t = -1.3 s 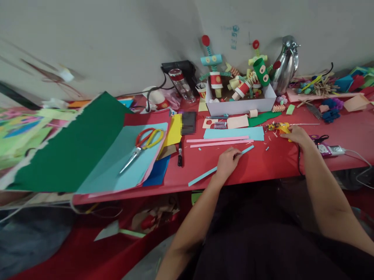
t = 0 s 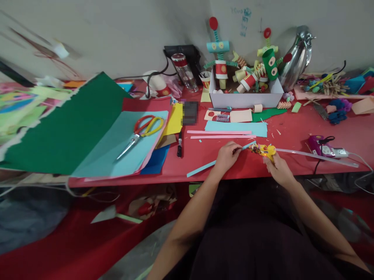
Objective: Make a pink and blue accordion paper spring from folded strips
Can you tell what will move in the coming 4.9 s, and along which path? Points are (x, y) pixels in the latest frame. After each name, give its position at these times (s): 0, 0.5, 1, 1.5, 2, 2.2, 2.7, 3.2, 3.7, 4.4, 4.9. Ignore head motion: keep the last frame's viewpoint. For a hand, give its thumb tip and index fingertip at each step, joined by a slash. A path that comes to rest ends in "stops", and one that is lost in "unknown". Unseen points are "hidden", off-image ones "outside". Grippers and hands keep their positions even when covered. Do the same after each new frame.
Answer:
folded light blue paper strip: (222, 159) (222, 159) (221, 160) (222, 159) (221, 160) (222, 159) (229, 156) (233, 154) (235, 152) (234, 151) (232, 152)
yellow hot glue gun: (268, 151) (269, 148) (282, 137) (285, 129) (285, 129) (285, 129) (285, 129) (285, 129) (283, 129) (286, 129) (252, 160)
left hand: (239, 149)/(242, 150) (240, 149)/(242, 150) (241, 150)/(243, 149) (239, 151)/(245, 148) (240, 150)/(244, 149) (240, 150)/(243, 150) (247, 145)/(253, 145) (219, 164)/(224, 161) (221, 162)/(224, 159) (219, 160)/(223, 157) (219, 159)/(222, 157)
right hand: (263, 157)/(264, 158) (266, 155)/(268, 152) (275, 142)/(276, 147) (277, 137)/(274, 134) (258, 148)/(252, 142) (259, 148)/(250, 142) (260, 149)/(251, 144) (260, 149)/(250, 145) (278, 133)/(286, 133) (276, 140)/(281, 132) (249, 166)/(251, 166)

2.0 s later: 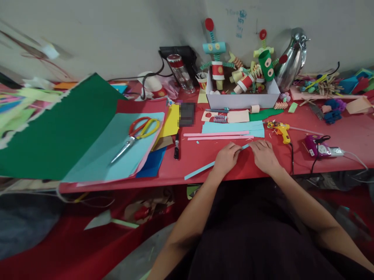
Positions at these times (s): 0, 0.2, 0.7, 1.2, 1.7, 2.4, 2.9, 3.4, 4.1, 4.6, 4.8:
folded light blue paper strip: (219, 161) (220, 161) (228, 157) (231, 155) (233, 153) (232, 152) (230, 153) (230, 153) (232, 152) stops
yellow hot glue gun: (282, 129) (282, 129) (282, 129) (282, 129) (280, 129) (284, 130) (250, 161) (243, 161) (255, 152) (276, 138) (283, 132)
left hand: (239, 151)/(242, 150) (238, 151)/(241, 151) (245, 146)/(251, 146) (217, 165)/(222, 162) (219, 164)/(223, 161) (217, 161)/(221, 159) (217, 161)/(220, 158) (217, 160)/(221, 158) (217, 160)/(220, 158) (216, 162)/(224, 157) (216, 162)/(224, 157)
right hand: (256, 149)/(250, 143) (257, 149)/(249, 142) (258, 150)/(249, 145) (258, 150)/(248, 146) (276, 134)/(283, 134) (274, 140)/(278, 132) (247, 167)/(250, 167) (242, 166)/(245, 166) (254, 159)/(258, 159) unknown

